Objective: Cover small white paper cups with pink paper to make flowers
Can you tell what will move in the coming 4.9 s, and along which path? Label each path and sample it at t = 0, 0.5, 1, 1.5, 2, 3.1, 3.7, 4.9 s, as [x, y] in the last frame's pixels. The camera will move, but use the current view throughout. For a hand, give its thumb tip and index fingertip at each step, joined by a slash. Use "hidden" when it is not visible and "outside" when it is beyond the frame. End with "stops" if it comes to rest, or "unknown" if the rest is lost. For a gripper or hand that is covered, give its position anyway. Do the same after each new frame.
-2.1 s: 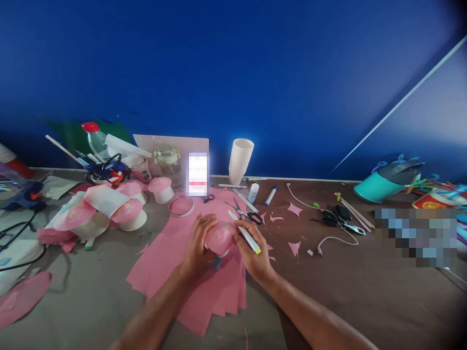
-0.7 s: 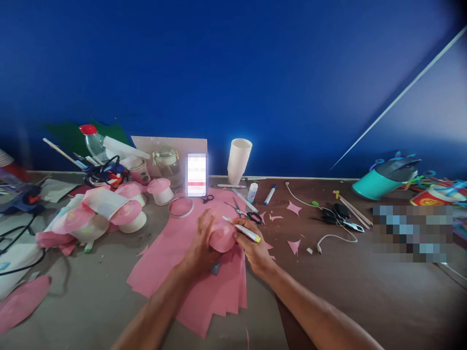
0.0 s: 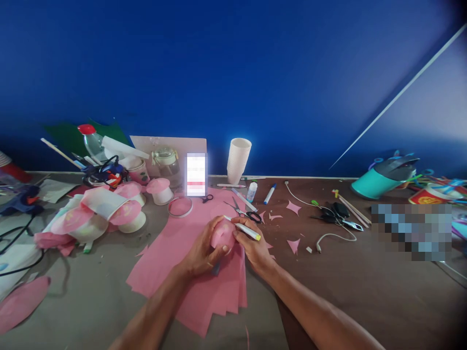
white marker with yellow end: [244, 229] [248, 227] [250, 232] [234, 243] [241, 239] [259, 238] stops
right hand: [233, 232]/[231, 224] [236, 229]/[235, 220] [240, 235]/[240, 218] [227, 254]/[220, 231] [232, 248]/[232, 227] [247, 232]/[242, 238] [246, 229]/[244, 239] [246, 227]/[243, 237]

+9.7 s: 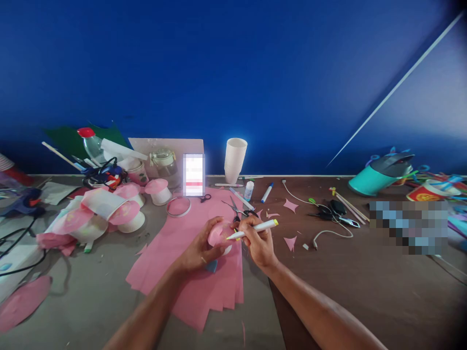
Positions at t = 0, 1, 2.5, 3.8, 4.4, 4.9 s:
white marker with yellow end: [253, 229] [253, 229] [252, 230] [252, 229] [257, 220] [257, 224]
right hand: [242, 221]/[243, 234] [243, 219]/[244, 233] [241, 221]/[244, 234] [242, 221]/[244, 234] [253, 211]/[247, 219] [252, 213]/[243, 226]

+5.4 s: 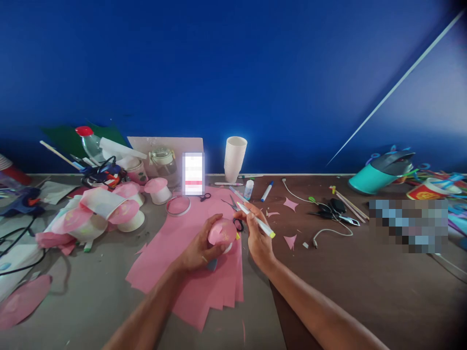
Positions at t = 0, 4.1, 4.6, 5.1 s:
white marker with yellow end: [256, 220] [240, 236] [244, 226] [247, 222]
left hand: [226, 244]/[222, 214] [221, 238]/[199, 208] [219, 245]/[207, 209] [220, 244]/[209, 211]
right hand: [250, 213]/[243, 206] [231, 235]/[231, 214] [232, 221]/[231, 213] [231, 220]/[232, 214]

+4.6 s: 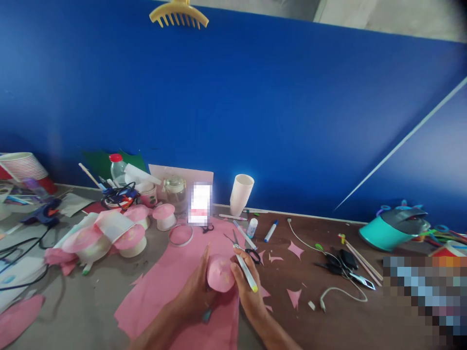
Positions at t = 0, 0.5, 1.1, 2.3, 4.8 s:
white marker with yellow end: [246, 271] [250, 267] [250, 263] [259, 261] [228, 298]
pink paper circle: [221, 272] [222, 271] [223, 271] [229, 265] [213, 265]
left hand: [217, 288]/[209, 243] [218, 287]/[211, 245] [218, 283]/[222, 254] [219, 275]/[205, 239] unknown
right hand: [234, 264]/[233, 252] [233, 262]/[234, 254] [234, 262]/[238, 250] [237, 259]/[239, 251] [221, 292]/[215, 274]

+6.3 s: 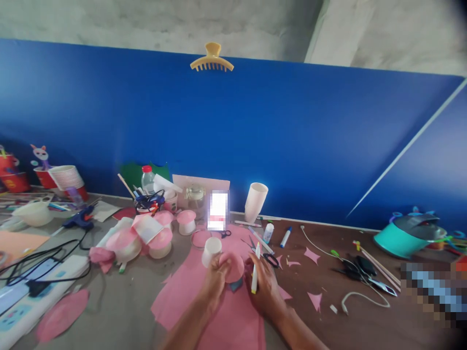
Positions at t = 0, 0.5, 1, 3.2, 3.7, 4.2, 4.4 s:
white marker with yellow end: [256, 268] [252, 267] [247, 254] [212, 247] stops
right hand: [250, 272]/[248, 253] [252, 279]/[243, 252] [246, 261]/[241, 238] [247, 246]/[244, 237] [262, 263]/[259, 262] [257, 273]/[253, 278] [256, 271]/[253, 274]

